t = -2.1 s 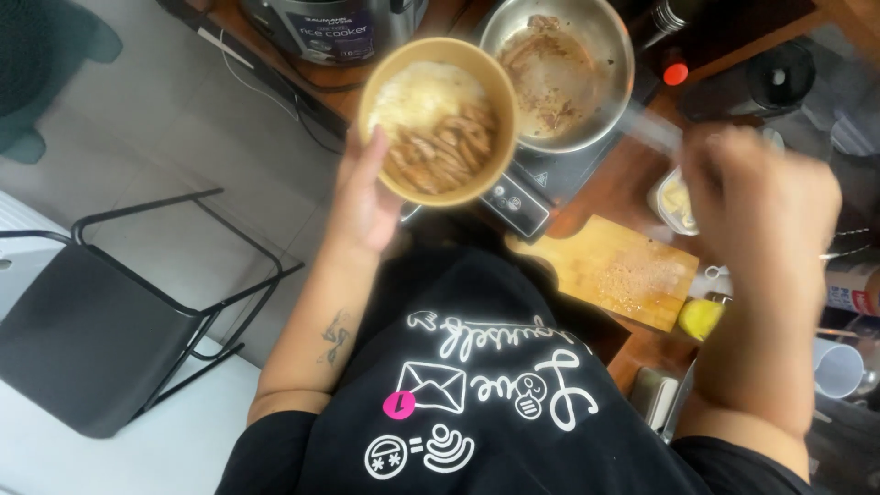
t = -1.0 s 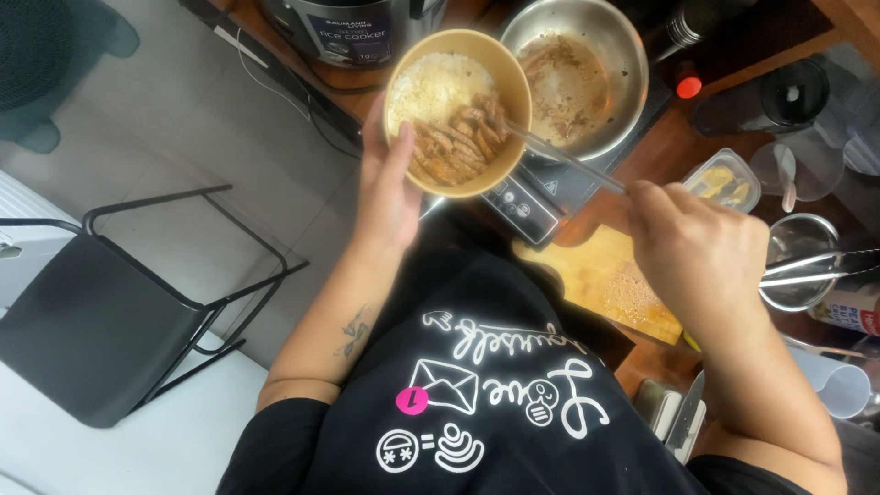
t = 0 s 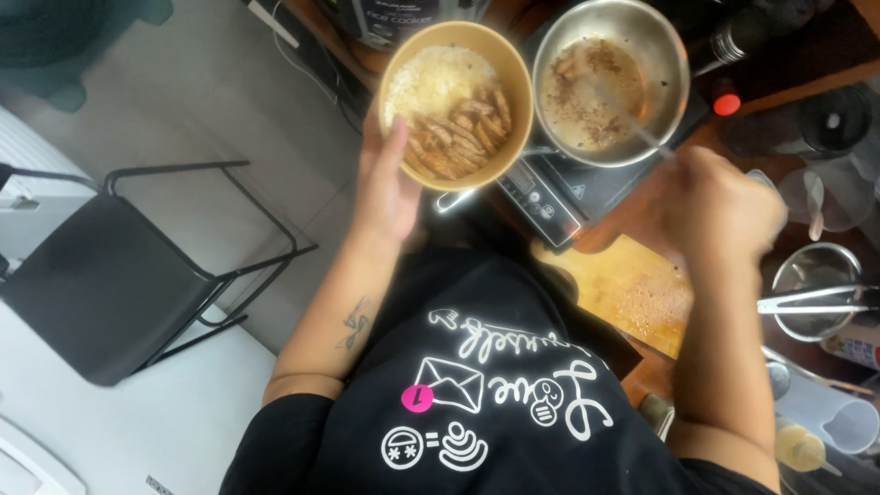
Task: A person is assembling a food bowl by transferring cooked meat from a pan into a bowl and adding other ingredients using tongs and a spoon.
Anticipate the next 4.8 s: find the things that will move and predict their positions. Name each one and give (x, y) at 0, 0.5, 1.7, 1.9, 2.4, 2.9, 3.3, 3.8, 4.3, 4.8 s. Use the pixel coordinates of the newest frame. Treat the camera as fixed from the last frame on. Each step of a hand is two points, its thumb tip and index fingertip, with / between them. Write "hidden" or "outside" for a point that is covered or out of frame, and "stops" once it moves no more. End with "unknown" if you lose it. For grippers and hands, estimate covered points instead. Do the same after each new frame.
yellow bowl of rice and meat: (455, 106) (503, 119) (461, 110) (477, 114) (538, 137) (496, 127) (465, 123) (492, 118) (541, 145) (536, 140)
long thin metal tongs: (646, 135) (563, 227) (653, 117) (674, 154) (638, 222) (678, 116) (607, 98) (648, 182) (636, 219) (639, 236)
left hand: (406, 123)/(400, 81) (450, 135)/(445, 87) (413, 121)/(406, 81) (435, 123)/(424, 87) (487, 132)/(494, 92) (450, 129)/(447, 97) (416, 121)/(407, 92) (447, 120)/(443, 84) (488, 132)/(501, 109) (487, 131)/(493, 95)
right hand: (609, 227)/(684, 189) (599, 239)/(611, 247) (681, 150)/(677, 154) (711, 196)/(716, 189) (677, 240)/(680, 242) (701, 143)/(702, 139) (631, 132)/(634, 130) (680, 210)/(689, 206) (684, 246)/(688, 242) (691, 255)/(698, 273)

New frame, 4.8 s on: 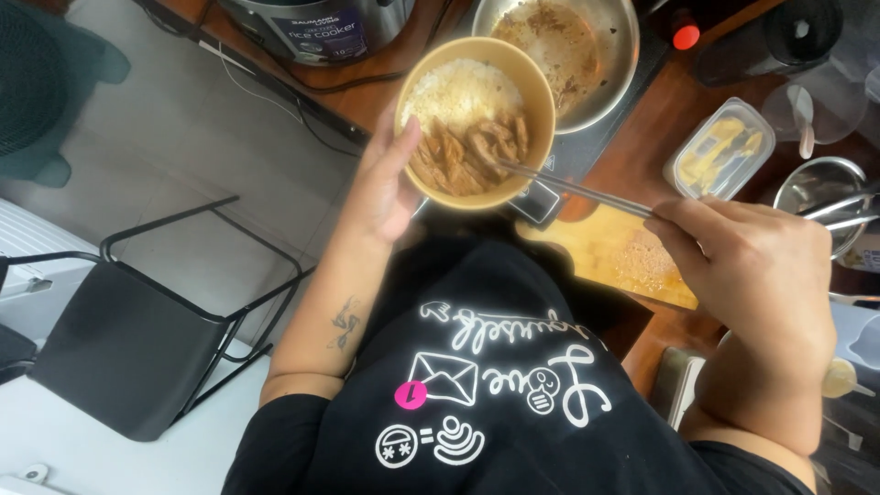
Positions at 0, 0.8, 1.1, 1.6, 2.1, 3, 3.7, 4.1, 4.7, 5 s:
yellow bowl of rice and meat: (474, 124) (472, 117) (485, 112) (519, 111) (545, 119) (604, 189) (645, 307) (632, 328) (626, 326) (617, 322)
long thin metal tongs: (602, 198) (601, 197) (607, 209) (612, 207) (625, 234) (639, 306) (723, 343) (746, 335) (713, 395) (695, 428)
kitchen knife with black handle: hidden hidden hidden hidden hidden (700, 401) (700, 401) (700, 401) (695, 396) (684, 428)
left hand: (419, 128)/(422, 87) (414, 120)/(425, 86) (428, 113)/(441, 83) (462, 101)/(475, 73) (494, 99)/(509, 76) (574, 158)/(581, 132) (638, 272)/(644, 248) (634, 294)/(635, 279) (614, 325)/(619, 296) (609, 322)/(617, 289)
right hand: (658, 206)/(668, 223) (655, 213)/(664, 223) (648, 227)/(664, 246) (664, 233)/(671, 263) (674, 262)/(674, 307) (670, 359)/(674, 369) (708, 351)/(715, 334) (685, 369)/(702, 359) (685, 422)/(701, 423) (669, 460)/(685, 467)

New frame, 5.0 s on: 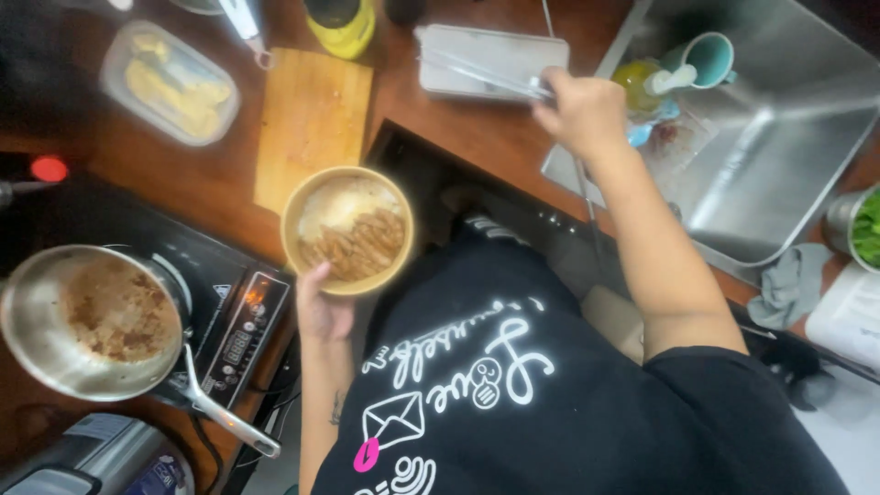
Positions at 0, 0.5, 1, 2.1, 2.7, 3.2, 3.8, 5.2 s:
yellow bowl of rice and meat: (346, 231) (436, 176) (451, 156) (399, 172) (430, 161) (433, 156) (453, 157) (465, 147)
long thin metal tongs: (495, 74) (754, 136) (762, 119) (460, 57) (538, 74) stops
kitchen knife with black handle: (502, 78) (719, 165) (676, 166) hidden hidden hidden hidden hidden
left hand: (332, 265)/(317, 226) (407, 207)/(395, 172) (408, 182)/(400, 149) (383, 213)/(363, 177) (410, 196)/(387, 156) (409, 191)/(393, 152) (413, 173)/(425, 143) (408, 154)/(405, 127)
right hand: (540, 100)/(547, 79) (711, 159)/(718, 171) (705, 123)/(707, 119) (495, 73)/(486, 47) (404, 168)/(410, 169) (441, 149)/(443, 132) (424, 173)/(414, 158) (611, 276)/(605, 240)

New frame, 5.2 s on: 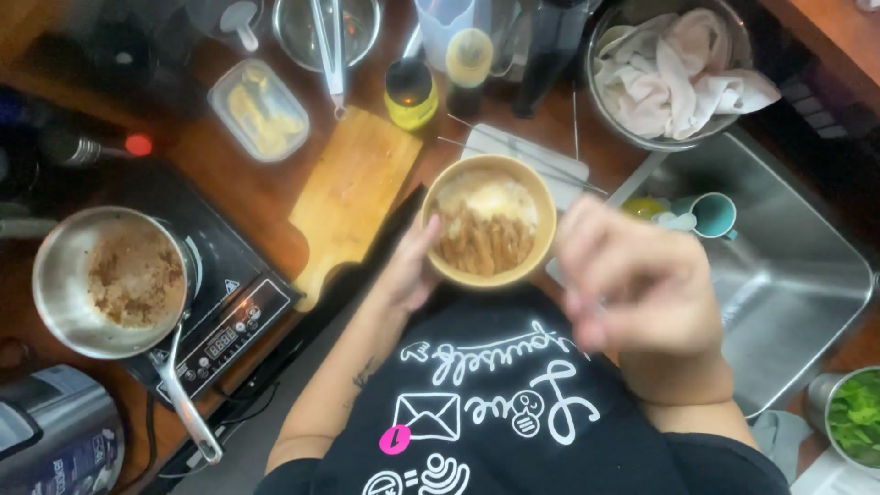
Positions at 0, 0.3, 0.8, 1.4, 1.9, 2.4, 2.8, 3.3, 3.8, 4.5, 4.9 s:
yellow bowl of rice and meat: (488, 221) (486, 208) (491, 203) (487, 202) (483, 196) (484, 202) (484, 197) (483, 195) (488, 198) (432, 186) (427, 184)
long thin metal tongs: (525, 158) (525, 158) (525, 158) (525, 158) (525, 158) (525, 158) (525, 158) (525, 158) (525, 158) (515, 150) (570, 154)
left hand: (438, 213)/(443, 191) (436, 203)/(443, 181) (439, 200)/(447, 179) (438, 200)/(447, 181) (431, 198)/(440, 179) (435, 199)/(442, 177) (432, 197)/(440, 175) (430, 194)/(438, 172) (438, 197)/(448, 181) (381, 188)/(395, 172) (385, 202)/(383, 181)
right hand: (573, 347)/(575, 317) (488, 210)/(481, 196) (462, 221)/(460, 204) (454, 219)/(468, 215) (459, 236)/(462, 224) (460, 196)/(453, 186) (453, 217)/(462, 205) (453, 223)/(467, 215) (448, 210)/(455, 202) (541, 173)/(547, 159) (598, 198)/(602, 185)

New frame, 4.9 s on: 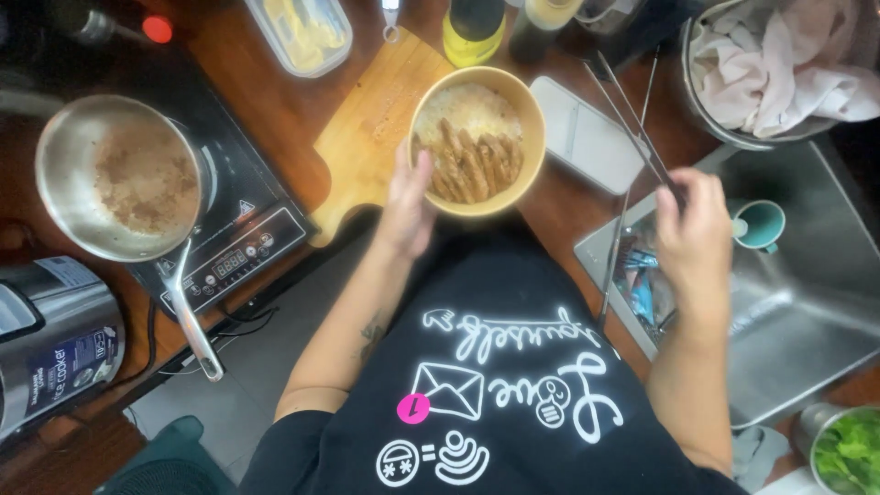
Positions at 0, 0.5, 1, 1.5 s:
yellow bowl of rice and meat: (477, 142) (481, 135) (485, 138) (496, 145)
long thin metal tongs: (642, 138) (587, 188) (585, 175) (596, 192)
left hand: (429, 155)/(427, 129) (443, 158)/(425, 123) (439, 155)/(433, 126) (449, 157)/(447, 131)
right hand: (660, 192)/(667, 179) (643, 225)/(642, 219) (655, 213)/(646, 220) (675, 241)/(658, 254)

